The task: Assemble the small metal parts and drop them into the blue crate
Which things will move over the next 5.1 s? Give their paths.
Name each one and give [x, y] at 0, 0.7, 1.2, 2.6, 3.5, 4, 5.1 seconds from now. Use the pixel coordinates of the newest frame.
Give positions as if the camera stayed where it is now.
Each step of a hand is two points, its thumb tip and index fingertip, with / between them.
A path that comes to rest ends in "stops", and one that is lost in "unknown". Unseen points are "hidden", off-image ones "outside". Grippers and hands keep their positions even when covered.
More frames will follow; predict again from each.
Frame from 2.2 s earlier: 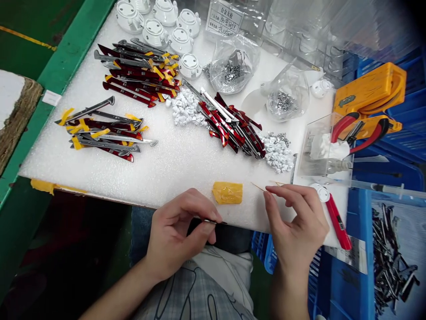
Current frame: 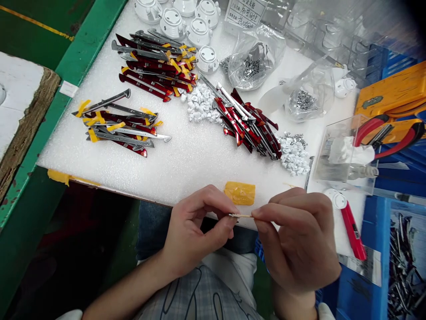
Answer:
wooden toothpick: [245, 215] [246, 216] [248, 216] [276, 193] stops
clear syringe with long needle: [402, 197] [402, 197] [402, 197] [402, 197] outside hidden hidden
left hand: [246, 211]/[237, 222] [244, 213]/[236, 222] [238, 214]/[236, 221] [234, 213]/[235, 221] [233, 205]/[234, 215] [242, 213]/[233, 217] [237, 213]/[236, 221]
right hand: [258, 213]/[250, 214] [258, 214]/[251, 218] [262, 212]/[253, 216] [286, 195]/[282, 196] outside/[399, 173] unknown

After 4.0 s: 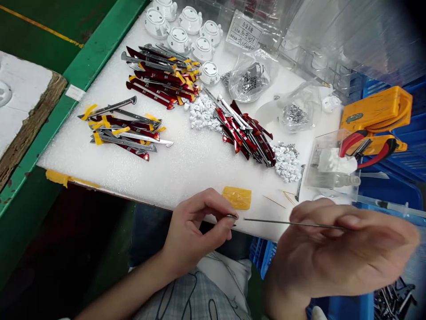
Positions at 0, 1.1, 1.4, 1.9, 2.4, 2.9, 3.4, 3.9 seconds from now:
slim red and chrome metal part: [230, 218] [231, 217] [230, 218] [237, 221] [246, 225] [244, 239] [255, 234] [277, 239]

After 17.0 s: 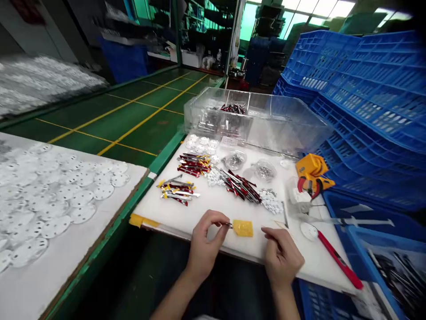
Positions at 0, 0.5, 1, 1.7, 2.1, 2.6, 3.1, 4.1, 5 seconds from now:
slim red and chrome metal part: [225, 224] [245, 288] [254, 247] [241, 197] [249, 200] [254, 200] [255, 203] [253, 204] [243, 204]
left hand: [229, 225]/[230, 229] [249, 289]/[248, 291] [250, 243]/[252, 245] [240, 191]/[240, 194] [250, 196]/[250, 198] [243, 199]/[245, 198] [247, 200]/[253, 201] [247, 201]/[252, 203] [239, 202]/[247, 204]
right hand: [274, 236]/[261, 234] [254, 295]/[248, 295] [262, 252]/[257, 252] [244, 205]/[242, 200] [249, 204]/[243, 202] [261, 201]/[260, 201] [256, 206]/[257, 201] [254, 209]/[255, 202] [255, 206]/[253, 202]

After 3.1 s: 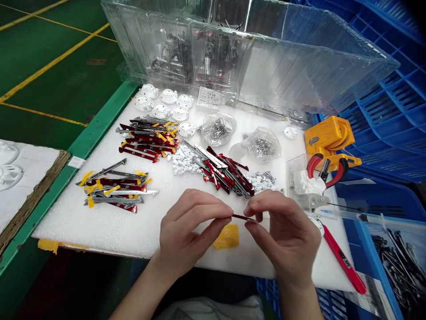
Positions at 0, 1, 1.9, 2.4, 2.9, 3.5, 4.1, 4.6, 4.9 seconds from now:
wooden toothpick: [262, 231] [262, 231] [262, 231] [262, 231] [262, 231] [264, 232] [230, 232] [229, 231] [234, 232]
slim red and chrome metal part: [241, 217] [238, 217] [222, 213] [209, 210] [190, 215] [198, 219] [201, 217] [203, 217] [206, 219]
left hand: [228, 211]/[238, 215] [228, 209]/[237, 217] [216, 207]/[227, 217] [211, 206]/[220, 216] [195, 212]/[203, 220] [201, 216]/[208, 223] [202, 215]/[211, 222] [202, 215]/[211, 222] [205, 217]/[214, 224]
right hand: [243, 218]/[246, 213] [239, 220]/[241, 218] [241, 215]/[239, 217] [301, 239]/[297, 240] [286, 227]/[282, 229] [271, 233]/[268, 238] [239, 231]/[231, 236] [239, 230]/[231, 236] [243, 229]/[240, 235]

